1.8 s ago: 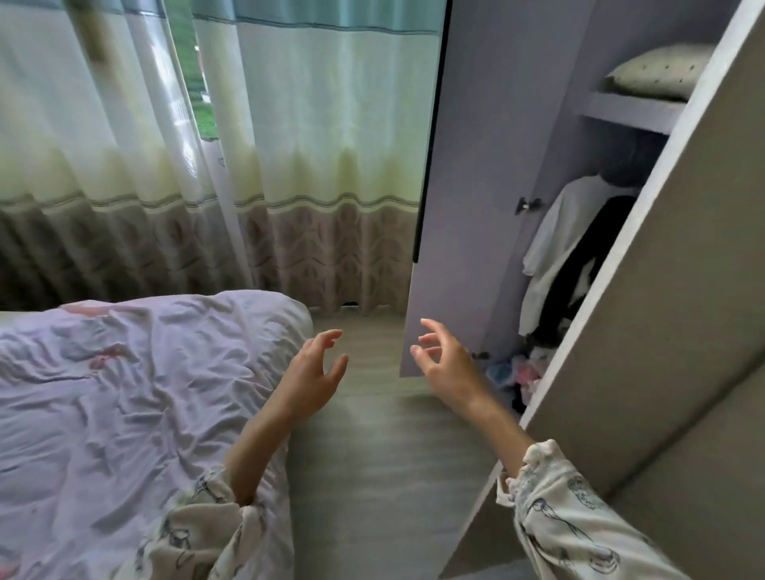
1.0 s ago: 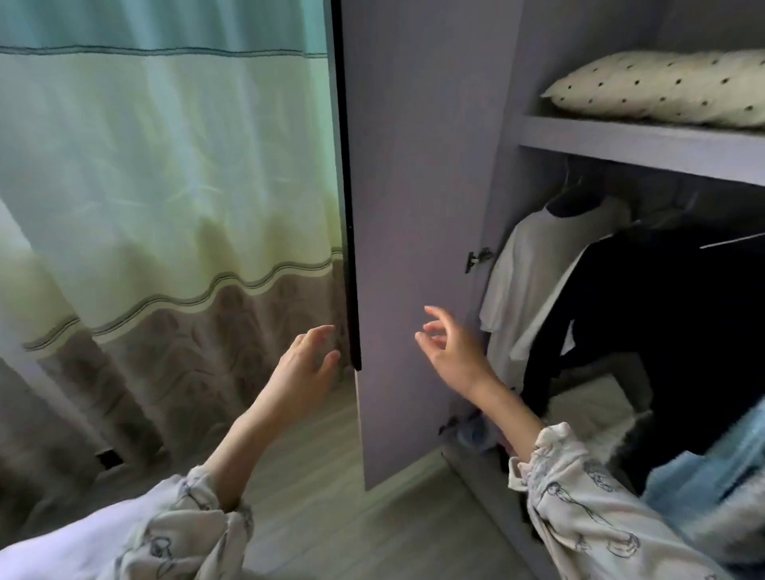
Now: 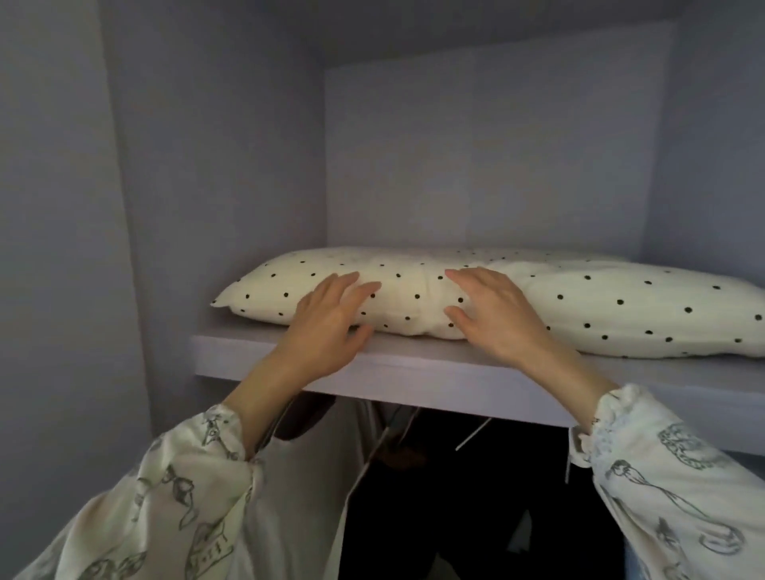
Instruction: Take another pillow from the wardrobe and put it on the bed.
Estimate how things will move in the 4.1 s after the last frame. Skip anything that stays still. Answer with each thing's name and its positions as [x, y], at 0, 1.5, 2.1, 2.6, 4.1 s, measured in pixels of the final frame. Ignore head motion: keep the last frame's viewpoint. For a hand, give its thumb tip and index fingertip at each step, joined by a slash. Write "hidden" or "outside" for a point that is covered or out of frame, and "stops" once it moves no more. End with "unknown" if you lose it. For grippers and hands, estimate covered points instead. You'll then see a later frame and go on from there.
cream polka-dot pillow: [478, 299] [445, 339] [453, 341] [459, 332] [481, 417]
left hand: [371, 321]/[375, 276] [403, 471]/[400, 367] [393, 349]/[398, 300] [393, 329]/[389, 285] [398, 375]/[352, 289]
right hand: [446, 302]/[446, 263] [486, 493]/[475, 395] [453, 376]/[461, 330] [472, 332]/[496, 287] [440, 332]/[452, 265]

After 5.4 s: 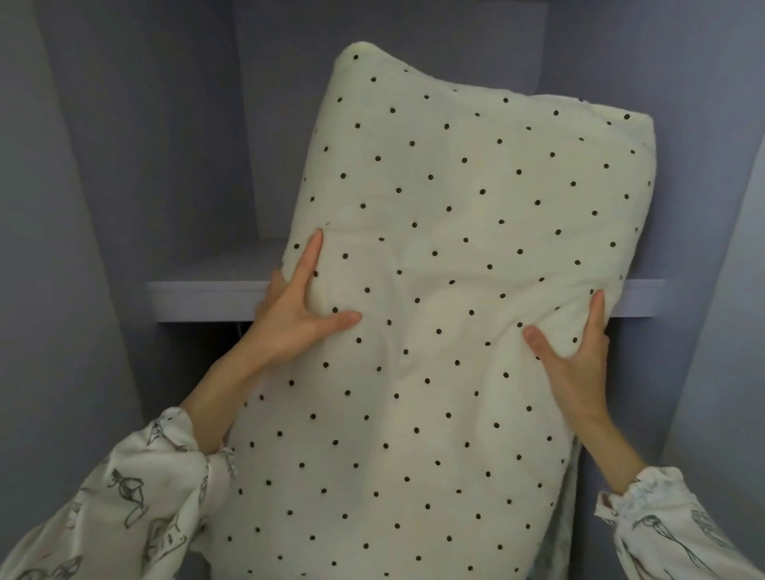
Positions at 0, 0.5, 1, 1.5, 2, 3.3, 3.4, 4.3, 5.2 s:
cream polka-dot pillow: [436, 341] [520, 563] hidden hidden hidden hidden hidden hidden hidden
left hand: [365, 315]/[316, 225] [408, 575]/[297, 475] unknown
right hand: [524, 326]/[600, 289] [587, 458]/[637, 375] outside unknown

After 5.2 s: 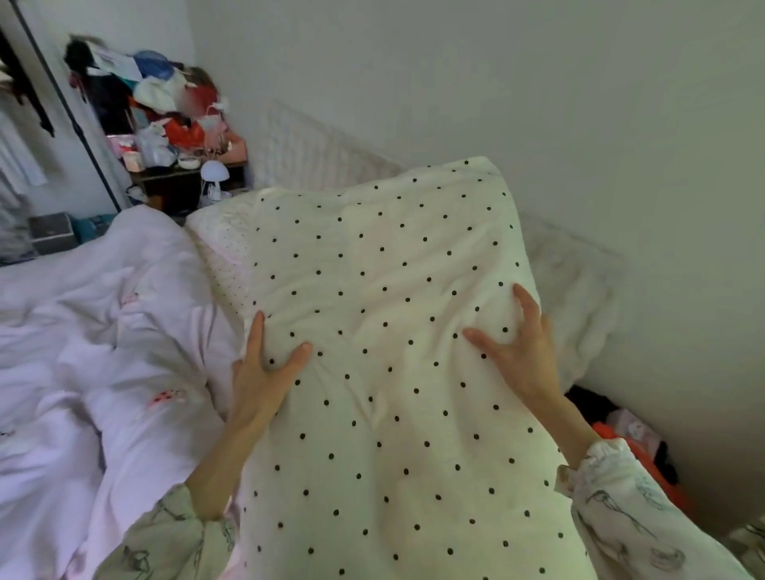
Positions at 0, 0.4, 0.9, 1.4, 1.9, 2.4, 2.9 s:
cream polka-dot pillow: [392, 389] [384, 308] [385, 278] [371, 294] [370, 314] stops
left hand: [311, 341]/[257, 306] [318, 285]/[274, 272] [337, 265]/[295, 268] [332, 297]/[305, 297] [345, 333]/[318, 337] [353, 343]/[326, 354] [374, 369]/[353, 386]
right hand: [463, 326]/[515, 283] [423, 257]/[452, 226] [403, 243]/[414, 221] [383, 262]/[389, 253] [397, 301]/[408, 288] [407, 303]/[416, 294] [429, 323]/[439, 309]

